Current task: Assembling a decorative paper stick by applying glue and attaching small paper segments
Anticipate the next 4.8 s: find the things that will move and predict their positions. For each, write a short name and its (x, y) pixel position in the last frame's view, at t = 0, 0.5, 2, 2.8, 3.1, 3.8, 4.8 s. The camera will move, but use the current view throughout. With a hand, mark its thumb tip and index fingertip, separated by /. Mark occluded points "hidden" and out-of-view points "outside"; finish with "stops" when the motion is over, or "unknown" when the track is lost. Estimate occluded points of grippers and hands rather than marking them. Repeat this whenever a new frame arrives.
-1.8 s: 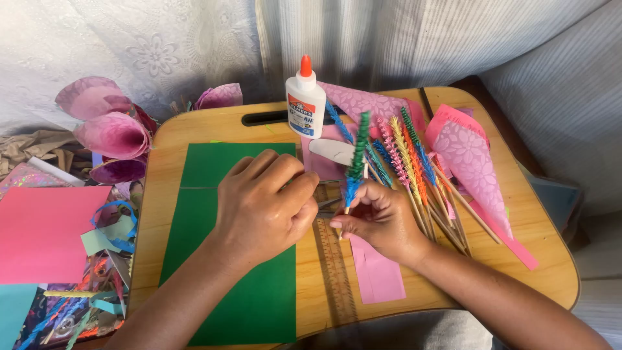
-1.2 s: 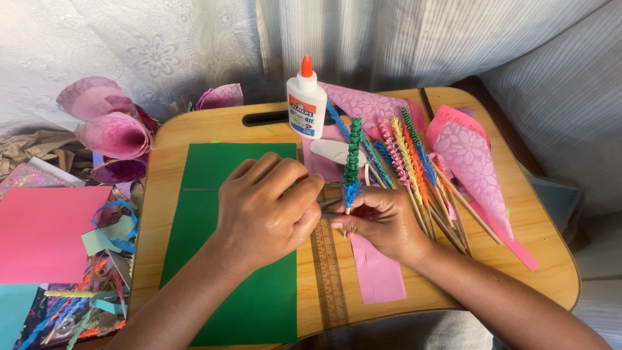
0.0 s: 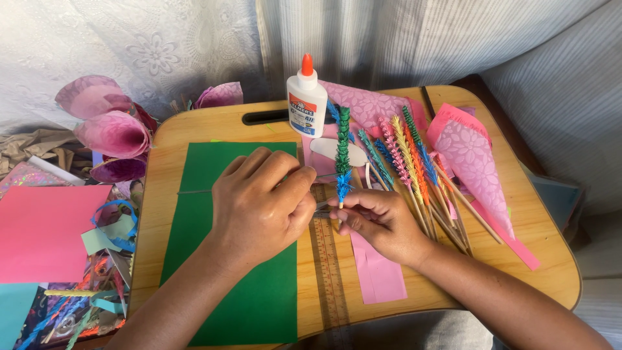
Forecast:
left hand: (293, 177)/(309, 185) (303, 184)/(313, 194) (292, 178)/(309, 187) (296, 181)/(310, 188) (295, 177)/(311, 184) (299, 180)/(313, 189) (308, 178)/(319, 184)

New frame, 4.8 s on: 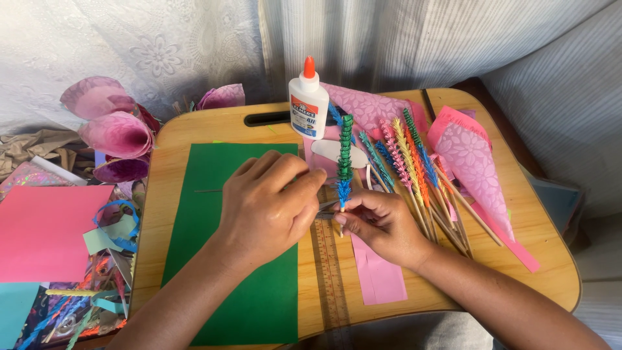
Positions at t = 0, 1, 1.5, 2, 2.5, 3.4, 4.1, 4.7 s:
thin metal rod: (213, 191) (201, 196) (194, 193) stops
left hand: (309, 179)/(320, 185) (304, 176)/(313, 182) (290, 174)/(304, 182) (295, 175)/(309, 182) (293, 176)/(309, 183) (289, 175)/(306, 183) (289, 172)/(307, 178) (296, 176)/(309, 186)

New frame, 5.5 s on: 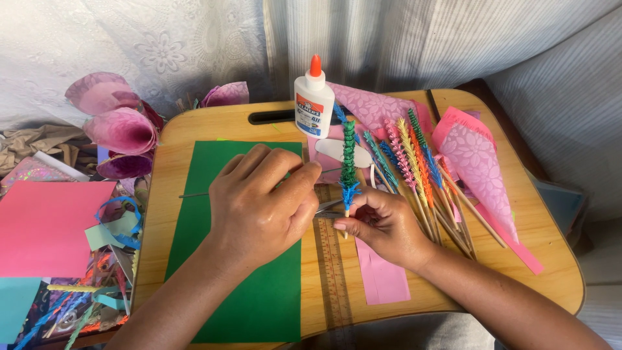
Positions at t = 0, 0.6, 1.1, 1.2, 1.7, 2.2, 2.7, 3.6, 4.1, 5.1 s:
left hand: (298, 172)/(314, 179) (302, 175)/(314, 183) (302, 175)/(318, 175) (302, 179)/(318, 180) (294, 177)/(312, 181) (292, 178)/(312, 179) (296, 177)/(314, 180) (301, 181)/(319, 179) (308, 185)/(322, 186) (305, 175)/(322, 179)
right hand: (335, 223)/(349, 217) (336, 221)/(350, 217) (334, 227)/(352, 223) (334, 227)/(352, 223) (335, 227)/(352, 223) (334, 225)/(352, 223) (331, 229)/(351, 224) (332, 228)/(348, 220) (336, 224)/(339, 220) (347, 208)/(336, 204)

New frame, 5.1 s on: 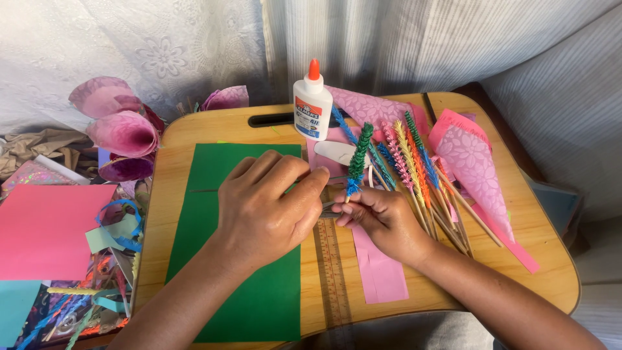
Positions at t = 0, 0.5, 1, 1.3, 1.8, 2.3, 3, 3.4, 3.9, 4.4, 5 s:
green and blue fringed paper stick: (356, 169) (352, 172) (351, 174) (348, 176) (350, 176) (347, 174) stops
thin metal rod: (209, 191) (207, 194) (205, 194) (204, 191) (195, 188) (196, 188) (192, 188) (197, 188) (195, 190) (198, 193) (202, 197)
left hand: (304, 175)/(320, 178) (305, 176)/(321, 177) (306, 173)/(320, 179) (307, 181)/(322, 182) (291, 178)/(311, 182) (298, 180)/(314, 182) (288, 180)/(307, 182) (293, 182)/(311, 184) (287, 179)/(307, 182) (291, 181)/(313, 182) (304, 179)/(317, 180)

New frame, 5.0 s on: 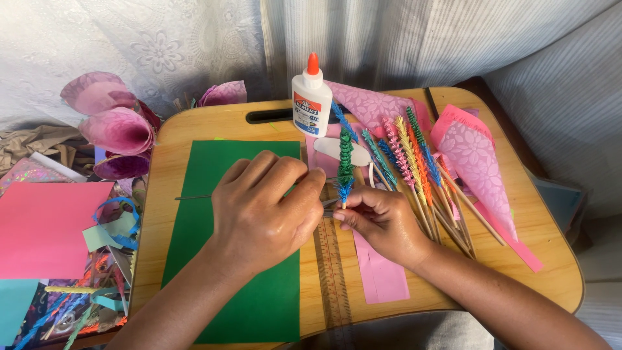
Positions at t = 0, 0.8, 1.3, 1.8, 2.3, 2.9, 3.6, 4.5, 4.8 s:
thin metal rod: (196, 197) (198, 190) (197, 194) (197, 194) (198, 194) (195, 201) (198, 202) (212, 179) (208, 180)

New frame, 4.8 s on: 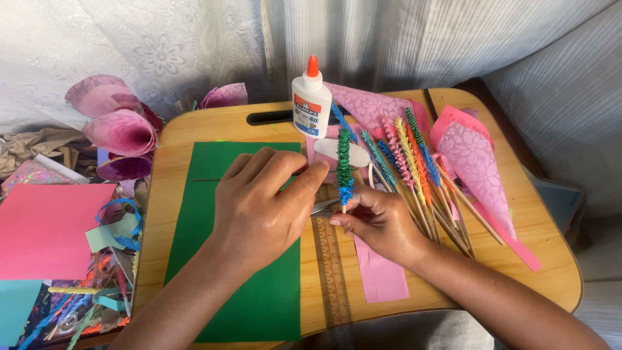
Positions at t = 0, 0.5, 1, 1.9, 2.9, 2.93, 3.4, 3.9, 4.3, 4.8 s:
thin metal rod: (211, 180) (211, 188) (201, 201) (205, 197) (204, 198) (205, 201) (199, 197) stops
right hand: (332, 220)/(347, 221) (335, 214)/(326, 205) (337, 215)/(336, 212) (333, 216)/(340, 218) (334, 217)/(340, 219) (334, 217)/(340, 219) (334, 217)/(340, 219) (333, 217)/(341, 220) stops

